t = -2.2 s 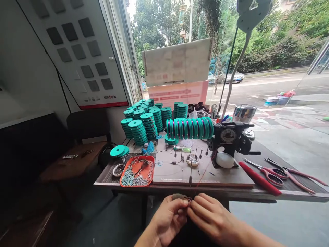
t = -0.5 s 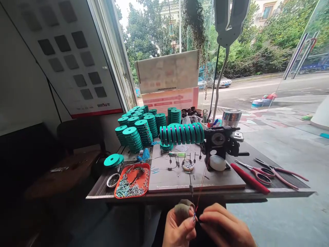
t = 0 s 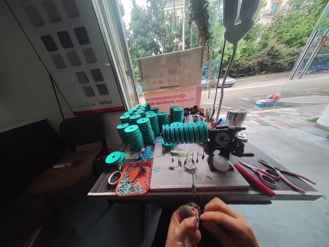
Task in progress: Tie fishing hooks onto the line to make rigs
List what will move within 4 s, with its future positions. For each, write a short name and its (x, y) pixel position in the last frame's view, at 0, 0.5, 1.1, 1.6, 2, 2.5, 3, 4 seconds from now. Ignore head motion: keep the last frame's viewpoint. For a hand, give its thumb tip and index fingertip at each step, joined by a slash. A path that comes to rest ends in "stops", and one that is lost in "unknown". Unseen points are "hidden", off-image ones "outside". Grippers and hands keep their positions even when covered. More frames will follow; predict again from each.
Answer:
left hand: (196, 219)/(196, 213) (196, 219)/(195, 215) (198, 221)/(197, 222) (198, 218)/(199, 225) (197, 218)/(197, 220) (196, 226)/(196, 219) stops
right hand: (205, 223)/(198, 222) (210, 211)/(203, 219) (212, 218)/(200, 217) (205, 222)/(197, 224) (202, 223)/(200, 224) (197, 211)/(197, 216) (196, 208)/(196, 215) (196, 206)/(196, 215)

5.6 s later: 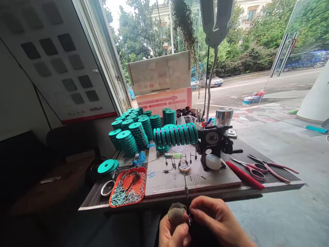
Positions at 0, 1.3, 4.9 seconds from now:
thin red fishing line with sinker: (188, 199) (192, 184) (188, 188)
small metal hook fitting: (189, 220) (192, 189) hidden
left hand: (188, 219)/(188, 218) (194, 186)/(194, 192) unknown
right hand: (189, 209)/(191, 218) (184, 174)/(187, 179) (187, 192)/(187, 191)

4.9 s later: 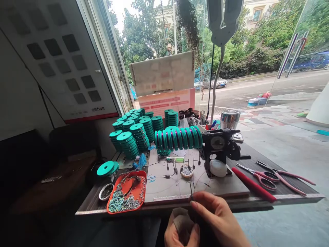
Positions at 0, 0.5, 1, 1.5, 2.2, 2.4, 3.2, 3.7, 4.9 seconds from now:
thin red fishing line with sinker: (192, 198) (194, 210) (196, 214) stops
small metal hook fitting: hidden (197, 231) (201, 238) (201, 238) (200, 239) (199, 238) (195, 242) hidden (197, 235)
right hand: (191, 203)/(190, 201) (204, 223)/(201, 218) unknown

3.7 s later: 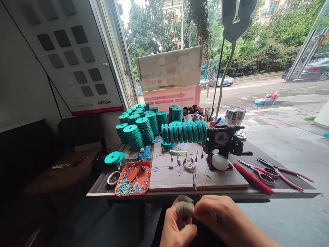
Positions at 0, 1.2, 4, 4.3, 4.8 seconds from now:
left hand: (198, 227)/(197, 223) (199, 217)/(197, 214) (198, 206)/(194, 204) (198, 206)/(195, 207) (197, 204)/(194, 208)

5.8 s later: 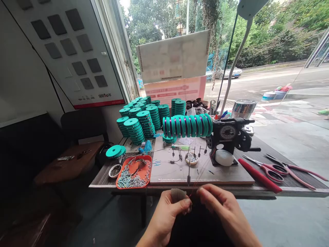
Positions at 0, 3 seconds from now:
left hand: (193, 200)/(189, 209) (194, 198)/(193, 201)
right hand: (197, 190)/(196, 197) (146, 155)/(146, 151)

